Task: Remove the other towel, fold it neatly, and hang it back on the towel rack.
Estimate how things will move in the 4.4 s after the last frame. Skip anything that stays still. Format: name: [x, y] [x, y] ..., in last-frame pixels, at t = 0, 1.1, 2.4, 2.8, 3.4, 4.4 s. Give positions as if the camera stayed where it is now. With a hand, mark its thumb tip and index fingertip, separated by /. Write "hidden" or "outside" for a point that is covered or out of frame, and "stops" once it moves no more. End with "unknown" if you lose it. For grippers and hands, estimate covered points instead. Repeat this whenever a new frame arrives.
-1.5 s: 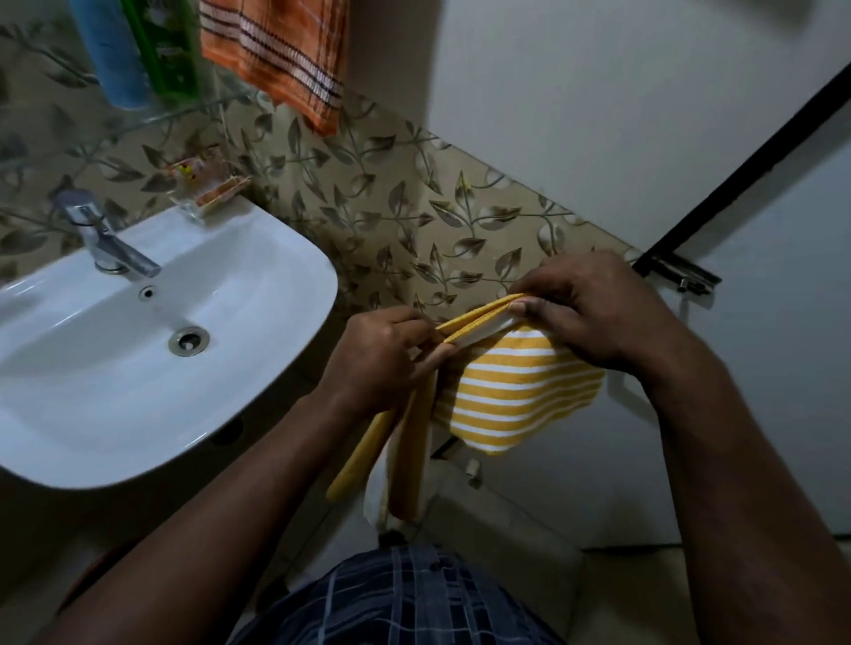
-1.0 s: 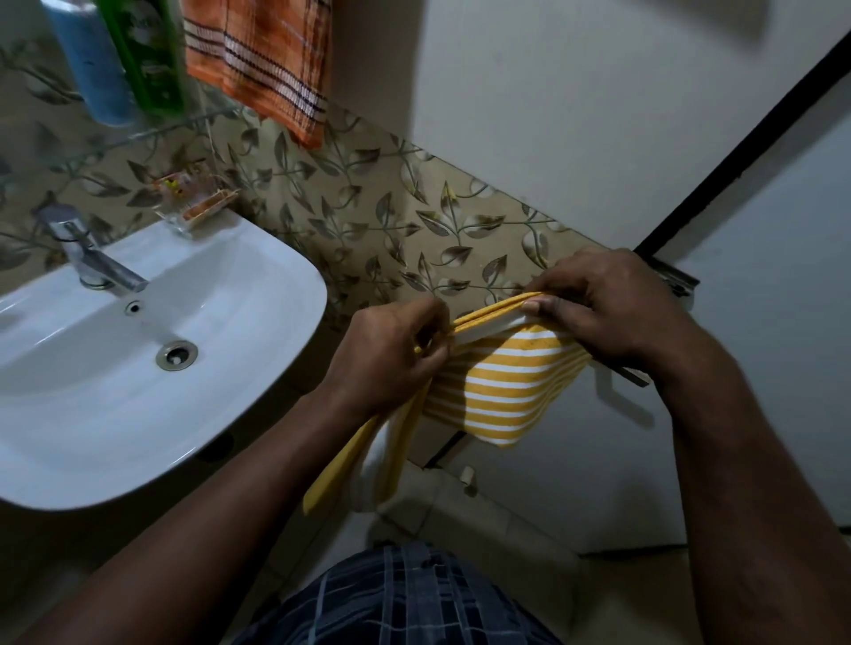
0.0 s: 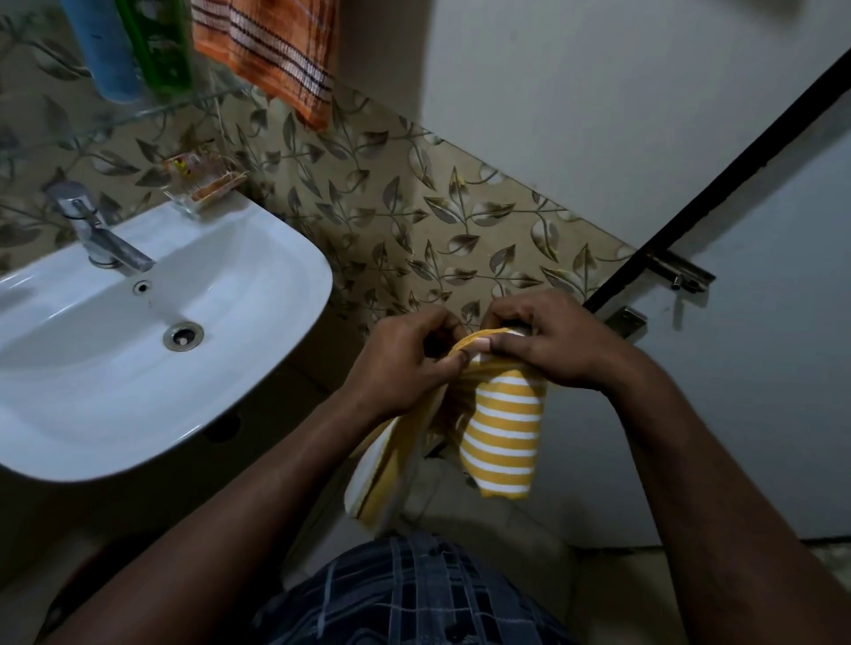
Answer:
yellow and white striped towel: [472, 412] [482, 368] [527, 374] [526, 372] [527, 388] [465, 407]
left hand: [466, 353]/[463, 340] [448, 337]/[439, 330] [449, 352]/[452, 342] [463, 343]/[456, 345] [444, 357]/[435, 359] [481, 344]/[495, 342]
right hand: [476, 338]/[486, 344] [536, 305]/[533, 289] [601, 318]/[594, 309] [620, 314]/[614, 304] [634, 339]/[629, 331] [573, 390]/[570, 385]

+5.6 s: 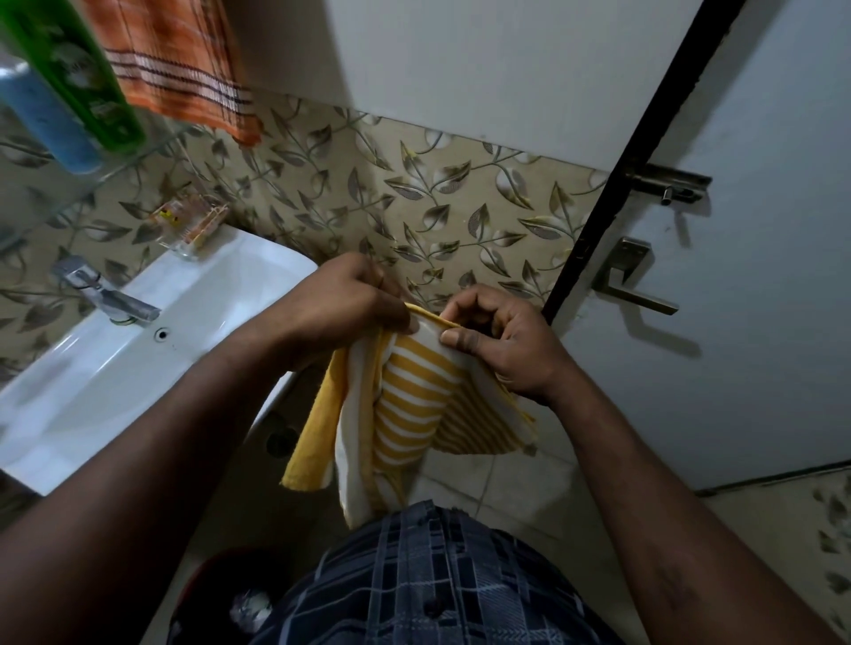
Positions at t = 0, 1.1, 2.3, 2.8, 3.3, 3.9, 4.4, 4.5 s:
yellow and white striped towel: [406, 406] [459, 399] [511, 401] [515, 376] [533, 382] [554, 393] [526, 387] [525, 389]
left hand: [409, 320]/[407, 326] [385, 364]/[385, 361] [483, 342]/[482, 332] [467, 317]/[456, 304] [524, 326]/[491, 340] [513, 331]/[498, 341] [453, 345]/[474, 332] [444, 351]/[465, 345]
right hand: [444, 337]/[443, 325] [476, 353]/[471, 352] [534, 329]/[521, 327] [534, 301]/[521, 296] [536, 274]/[534, 275] [542, 295]/[551, 288] [563, 317]/[558, 310] [566, 316]/[560, 309]

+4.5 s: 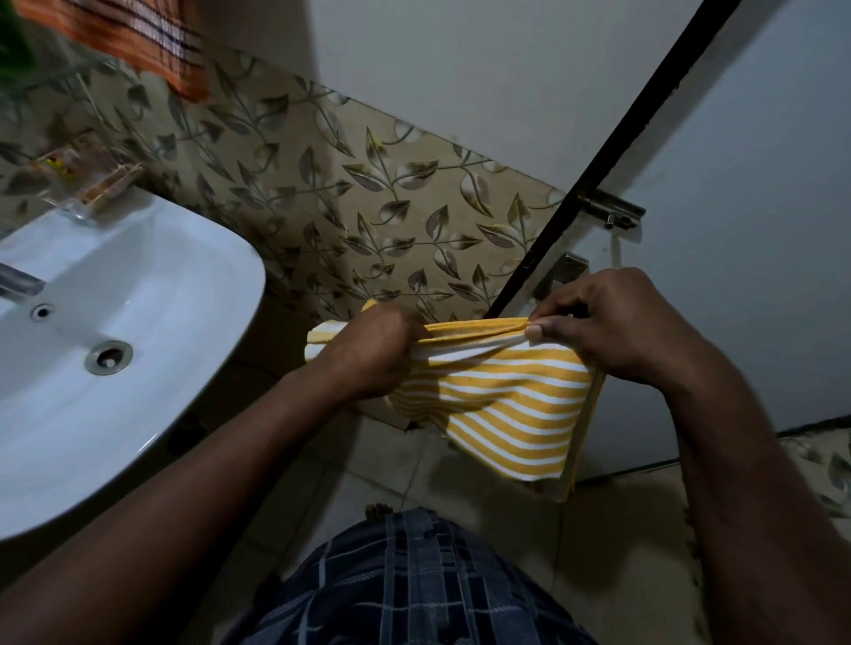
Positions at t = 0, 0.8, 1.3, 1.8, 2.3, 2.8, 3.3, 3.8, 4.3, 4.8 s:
yellow and white striped towel: [485, 392] [480, 389] [428, 396] [399, 405] [436, 391] [424, 382] [356, 402] [361, 415] [365, 394] [386, 385]
left hand: [404, 351]/[425, 346] [442, 346]/[431, 347] [481, 312]/[457, 333] [414, 356]/[400, 348] [347, 356]/[350, 339] [434, 337]/[408, 329] [389, 352]/[389, 334] [407, 342]/[378, 336] [402, 312]/[388, 310] [422, 337]/[400, 328]
right hand: [532, 325]/[526, 319] [563, 342]/[564, 346] [510, 355]/[499, 332] [442, 333]/[436, 339] [457, 333]/[449, 336] [490, 330]/[478, 320] [428, 344]/[422, 326] [397, 337]/[406, 314] [426, 309]/[404, 318] [419, 296]/[403, 302]

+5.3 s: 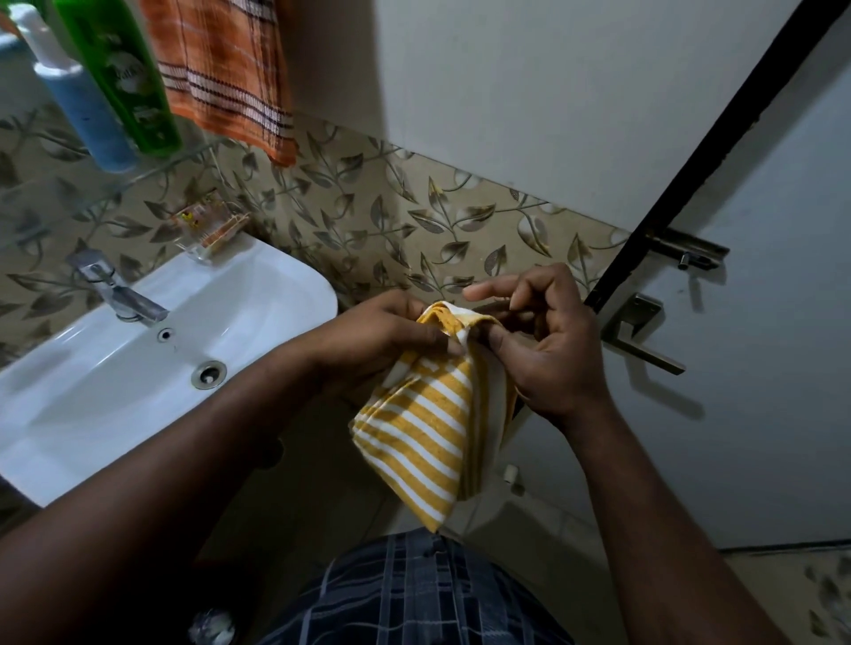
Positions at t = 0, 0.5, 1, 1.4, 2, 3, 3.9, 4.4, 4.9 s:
yellow and white striped towel: [428, 415] [422, 408] [437, 400] [433, 404] [416, 406] [411, 388] [428, 376] [419, 360] [432, 371]
left hand: [460, 350]/[451, 354] [457, 298]/[465, 330] [462, 309]/[443, 347] [456, 305]/[430, 346] [416, 316]/[429, 292] [432, 312]/[429, 231] [449, 267]/[447, 279] [438, 214]/[442, 217] [467, 224]/[474, 237]
right hand: [477, 319]/[511, 301] [473, 321]/[480, 287] [497, 296]/[500, 297] [471, 312]/[479, 289] [456, 371]/[452, 342] [465, 305]/[467, 283] [468, 305]/[465, 286] [470, 301]/[467, 282] [478, 265]/[494, 239]

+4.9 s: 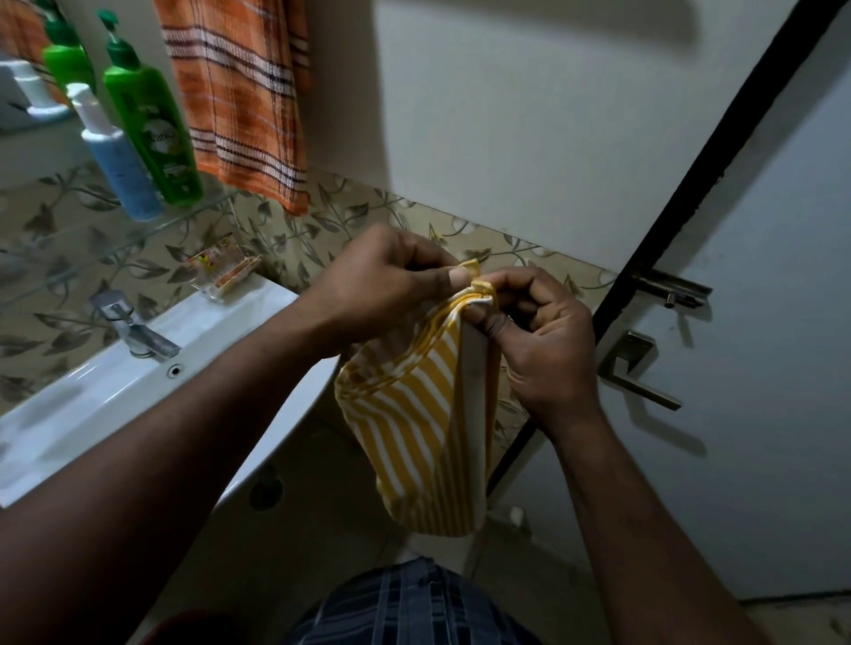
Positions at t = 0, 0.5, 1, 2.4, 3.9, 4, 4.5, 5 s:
yellow and white striped towel: [428, 406] [427, 406] [422, 396] [417, 347] [371, 90] [367, 93] [428, 108] [374, 132]
left hand: [459, 271]/[465, 282] [451, 289]/[479, 287] [397, 328]/[417, 290] [396, 225]/[357, 183] outside outside outside outside
right hand: [469, 307]/[483, 284] [469, 298]/[496, 272] [468, 283]/[471, 278] [535, 196]/[508, 213] outside outside outside outside

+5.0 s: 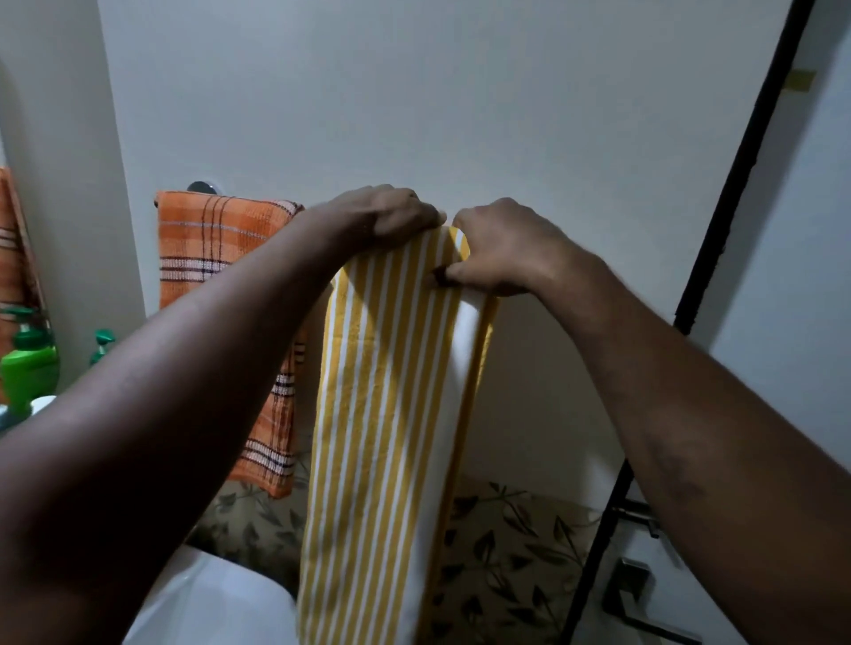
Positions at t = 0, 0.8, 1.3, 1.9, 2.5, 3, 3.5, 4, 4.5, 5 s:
yellow and white striped towel: [388, 432] [431, 413] [393, 432] [397, 408] [385, 397] [364, 398] [376, 413] [371, 398] [373, 413] [375, 418]
left hand: [437, 210]/[416, 219] [389, 234]/[371, 211] [394, 210]/[387, 234] [404, 203]/[379, 233] [376, 224]/[382, 223] [403, 208]/[397, 237] [387, 218]/[376, 227] [383, 215]/[384, 229] [384, 216]/[384, 228] [342, 307]/[329, 313]
right hand: [433, 274]/[468, 257] [407, 264]/[475, 247] [394, 282]/[435, 252] [364, 303]/[428, 236] [353, 322]/[431, 222] [355, 304]/[429, 211] [353, 288]/[418, 208] [420, 314]/[460, 325] [418, 319]/[441, 305] [422, 308]/[429, 295]

